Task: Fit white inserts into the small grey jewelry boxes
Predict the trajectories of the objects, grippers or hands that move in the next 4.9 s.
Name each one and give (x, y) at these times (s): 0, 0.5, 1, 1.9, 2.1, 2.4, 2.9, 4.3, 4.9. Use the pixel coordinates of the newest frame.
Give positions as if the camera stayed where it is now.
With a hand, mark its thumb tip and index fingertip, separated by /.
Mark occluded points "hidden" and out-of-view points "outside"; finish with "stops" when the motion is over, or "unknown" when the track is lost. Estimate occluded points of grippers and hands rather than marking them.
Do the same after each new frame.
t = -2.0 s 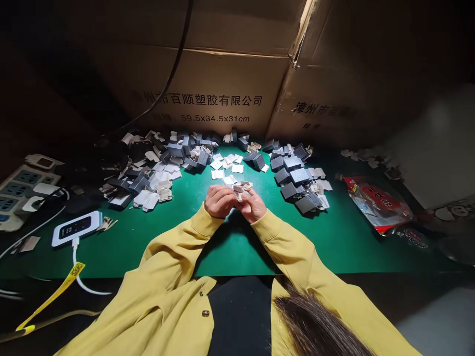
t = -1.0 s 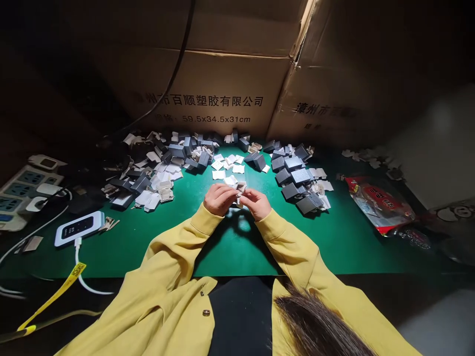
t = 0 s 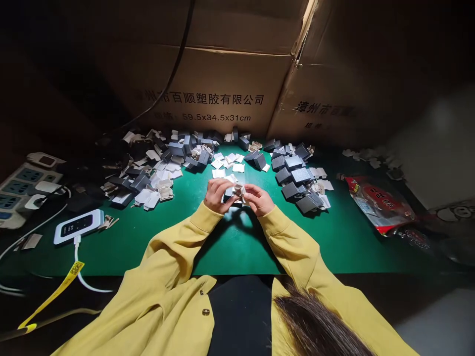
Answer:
left hand: (238, 195)/(236, 184) (235, 194)/(242, 188) (238, 201)/(233, 176) (234, 202)/(230, 179) stops
right hand: (243, 195)/(242, 188) (244, 196)/(240, 189) (249, 190)/(248, 183) (234, 199)/(236, 189) (237, 201)/(238, 190) (236, 196)/(236, 190) (238, 203)/(238, 192) (242, 204)/(238, 200) (235, 202)/(233, 193)

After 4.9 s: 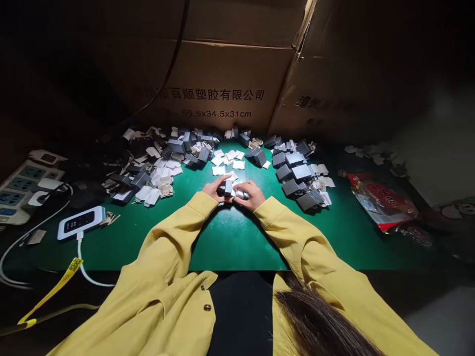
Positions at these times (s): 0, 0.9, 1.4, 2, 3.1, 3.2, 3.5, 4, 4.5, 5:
small grey jewelry box: (231, 190) (229, 188) (228, 189) (228, 190) (231, 189) (233, 191) (235, 193) (238, 193) (237, 193) (242, 187)
left hand: (233, 201)/(232, 176) (232, 200)/(233, 176) (232, 201)/(231, 174) (232, 201)/(233, 175) (233, 198)/(229, 170) (232, 196)/(228, 168) (235, 197)/(235, 172) (238, 192)/(239, 193) (239, 192)/(238, 191) (236, 190)/(240, 187)
right hand: (234, 199)/(232, 189) (231, 200)/(232, 195) (233, 198)/(232, 195) (233, 198)/(232, 196) (245, 187)/(241, 181) (248, 182)/(242, 189) (237, 192)/(242, 201) (239, 191)/(245, 198) (238, 190)/(241, 198) (241, 184)/(241, 198)

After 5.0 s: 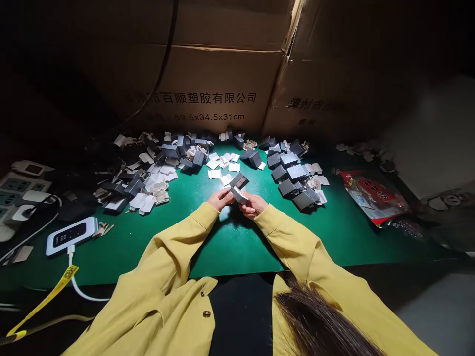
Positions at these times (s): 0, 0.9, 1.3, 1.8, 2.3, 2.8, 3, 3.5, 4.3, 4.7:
small grey jewelry box: (239, 190) (242, 194) (240, 195) (238, 189) (237, 188) (232, 187) (233, 190) (235, 194) (240, 195) (240, 200)
white box insert: hidden hidden hidden hidden (239, 195) (234, 193) (234, 197) (235, 201) (241, 202) (242, 205)
left hand: (233, 194)/(237, 190) (239, 202)/(236, 187) (239, 204)/(235, 188) (235, 196)/(231, 184) (233, 196)/(233, 184) (229, 193)/(233, 185) (231, 195)/(235, 186) (230, 193)/(234, 187) (240, 195)/(238, 192) (238, 200)/(235, 199)
right hand: (238, 187)/(238, 201) (240, 195)/(240, 197) (238, 197)/(240, 198) (237, 197)/(233, 194) (245, 192)/(237, 191) (235, 202)/(233, 192) (233, 205)/(232, 196) (241, 187)/(237, 190) (242, 190)/(242, 196) (241, 196)/(239, 198)

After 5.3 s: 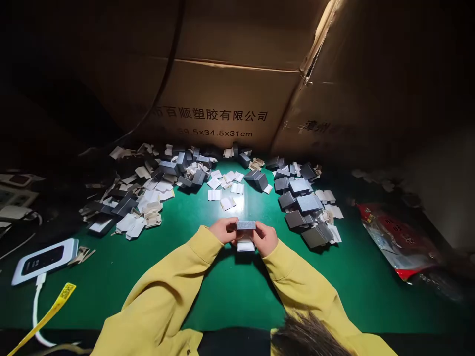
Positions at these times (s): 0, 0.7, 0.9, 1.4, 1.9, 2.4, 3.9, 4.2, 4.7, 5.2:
small grey jewelry box: (246, 235) (245, 230) (246, 232) (245, 224) (244, 227) (245, 211) (244, 212) (241, 210) (241, 212) (235, 202)
white box insert: (246, 245) (242, 234) (243, 236) (245, 230) (244, 233) (246, 218) hidden hidden hidden hidden
left hand: (246, 237)/(238, 234) (248, 224)/(246, 219) (252, 226)/(246, 224) (244, 220)/(239, 218) (243, 221)/(245, 217) (242, 218)/(240, 204) (239, 215)/(237, 202) (237, 213)/(234, 200) (239, 214)/(235, 200) (236, 208)/(238, 189)
right hand: (247, 231)/(246, 235) (246, 225)/(249, 219) (247, 224)/(251, 224) (244, 217)/(244, 216) (249, 216)/(250, 216) (251, 215)/(254, 204) (245, 227)/(241, 217) (245, 226)/(238, 214) (244, 225)/(237, 216) (238, 218)/(232, 209)

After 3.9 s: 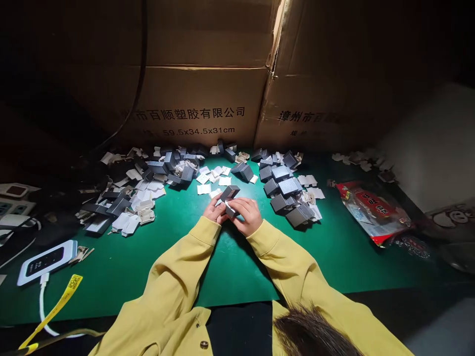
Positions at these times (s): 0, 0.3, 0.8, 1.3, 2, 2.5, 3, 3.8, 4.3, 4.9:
small grey jewelry box: (230, 201) (228, 199) (228, 201) (223, 193) (211, 183) (218, 184) (222, 189) (224, 193) (227, 198) (248, 183)
left hand: (225, 203)/(224, 193) (223, 202)/(222, 192) (225, 202)/(222, 192) (222, 197)/(224, 182) (209, 186)/(214, 178) (213, 192)/(216, 181) (222, 195)/(220, 182) (220, 197)/(225, 188) (222, 199)/(226, 193) (244, 195)/(242, 180)
right hand: (230, 213)/(227, 205) (232, 213)/(225, 203) (231, 213)/(224, 205) (226, 208)/(220, 200) (223, 192)/(216, 189) (218, 194)/(218, 189) (219, 197)/(219, 193) (222, 207)/(223, 200) (226, 200)/(226, 203) (244, 192)/(249, 186)

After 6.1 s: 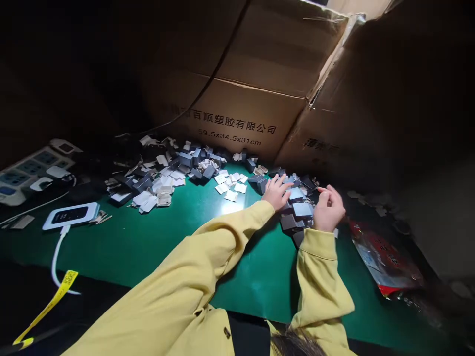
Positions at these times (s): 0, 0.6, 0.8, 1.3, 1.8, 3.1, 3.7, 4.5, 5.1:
small grey jewelry box: hidden hidden (136, 182) (176, 178) (231, 199) (242, 198) (212, 187) (218, 191) (221, 190)
left hand: (290, 193)/(293, 185) (152, 182)/(147, 169) (143, 181)/(136, 169) (181, 185)/(171, 176) unknown
right hand: (327, 194)/(318, 190) (249, 195)/(249, 208) (248, 194)/(248, 207) (242, 197)/(238, 202) (237, 201)/(234, 197) (256, 193)/(235, 192) unknown

